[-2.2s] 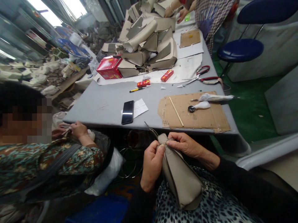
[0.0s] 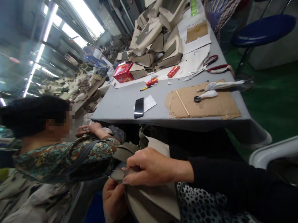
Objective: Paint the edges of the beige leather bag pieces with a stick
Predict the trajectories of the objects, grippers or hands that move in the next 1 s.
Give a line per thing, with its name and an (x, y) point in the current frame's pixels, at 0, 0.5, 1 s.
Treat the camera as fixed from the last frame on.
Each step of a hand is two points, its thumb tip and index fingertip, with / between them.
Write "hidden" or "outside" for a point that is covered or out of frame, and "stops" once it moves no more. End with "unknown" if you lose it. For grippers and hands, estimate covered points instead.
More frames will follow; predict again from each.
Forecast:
beige leather bag: (150, 192) outside hidden
left hand: (126, 180)/(126, 173) outside unknown
right hand: (125, 185)/(138, 178) outside unknown

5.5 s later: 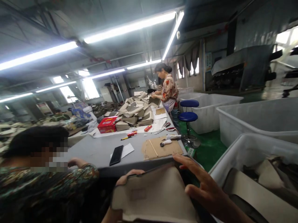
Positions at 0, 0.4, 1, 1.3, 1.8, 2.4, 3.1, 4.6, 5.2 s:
beige leather bag: (156, 198) (166, 199) (158, 191) (156, 187) (160, 183) (159, 183) (156, 179) (152, 173) (159, 173)
thin wooden stick: (154, 148) (154, 148) (154, 148) (154, 148) (154, 148) (154, 148) (154, 148) (151, 148) (173, 137)
right hand: (183, 196)/(174, 162) (171, 184)/(174, 194) (159, 171)/(159, 175) (158, 172)/(159, 176) (163, 171)/(163, 176) (162, 171)/(162, 174) (160, 168)/(161, 173) (152, 144)/(152, 146) (168, 140)/(168, 141)

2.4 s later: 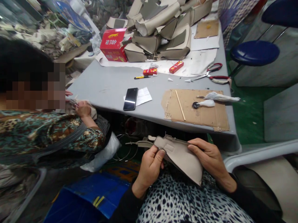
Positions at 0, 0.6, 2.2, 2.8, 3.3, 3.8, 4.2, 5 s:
beige leather bag: (182, 159) (179, 153) (175, 144) (182, 145) (182, 146) (185, 148) (186, 149) (187, 152)
thin wooden stick: (180, 105) (180, 105) (176, 105) (230, 106) (221, 109) (228, 112) (235, 110) (198, 127)
left hand: (164, 148)/(167, 152) (164, 140)/(162, 151) (157, 137)/(157, 146) (165, 132)/(163, 140) (165, 132)/(162, 141) (167, 133)/(164, 142) (168, 134)/(165, 142) (168, 137)/(166, 145)
right hand: (189, 146)/(186, 146) (187, 141)/(185, 145) (178, 98)/(178, 101) (214, 105)/(212, 104) (209, 108)/(204, 106) (212, 110)/(210, 107) (219, 107)/(218, 106) (192, 129)/(190, 129)

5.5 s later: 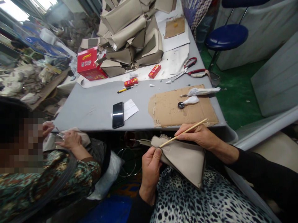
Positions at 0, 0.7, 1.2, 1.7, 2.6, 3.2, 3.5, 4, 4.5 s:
beige leather bag: (183, 159) (183, 159) (179, 160) (180, 156) (181, 153) (184, 151) stops
thin wooden stick: (183, 133) (187, 138) (192, 141) (204, 131) (207, 111) (199, 127) (198, 124) (195, 121) (191, 124)
left hand: (159, 148)/(160, 157) (158, 148)/(158, 159) (156, 146)/(157, 155) (155, 145)/(158, 154) (160, 139)/(162, 148) (165, 137)/(165, 147) stops
right hand: (177, 137)/(175, 137) (181, 145)/(177, 143) (186, 147)/(181, 145) (190, 131)/(187, 128) (195, 111)/(193, 108) (186, 129)/(182, 129) (186, 127)/(183, 127) (187, 124)/(185, 125) (185, 127)/(184, 128)

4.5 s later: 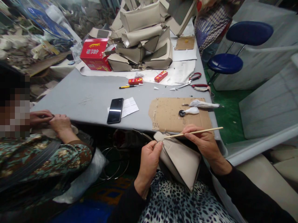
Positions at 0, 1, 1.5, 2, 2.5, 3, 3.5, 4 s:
beige leather bag: (180, 159) (179, 161) (173, 162) (160, 183) (168, 189) (169, 190) (174, 187) (173, 187)
thin wooden stick: (193, 133) (190, 134) (174, 121) (169, 119) stops
left hand: (162, 142)/(161, 151) (160, 142)/(160, 151) (153, 144)/(154, 151) (141, 153)/(144, 157) (155, 154)/(155, 160) (158, 154)/(157, 160) (160, 153)/(159, 158) (159, 153)/(159, 158)
right hand: (185, 135)/(184, 135) (183, 137)/(182, 137) (172, 121)/(167, 117) (157, 138)/(149, 137) (161, 147)/(159, 149) (161, 153)/(165, 156) stops

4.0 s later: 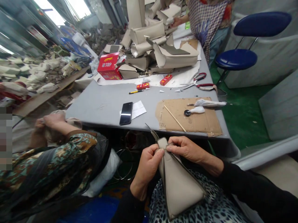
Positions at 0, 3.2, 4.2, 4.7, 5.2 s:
beige leather bag: (179, 180) (166, 174) (171, 185) stops
left hand: (165, 149)/(166, 154) (159, 161)/(162, 166) (151, 159)/(154, 158) (148, 161)/(151, 160) (147, 159)/(152, 159)
right hand: (166, 149)/(172, 151) (158, 162)/(164, 163) (151, 157)/(160, 158) (149, 158)/(157, 159) (149, 155)/(157, 158)

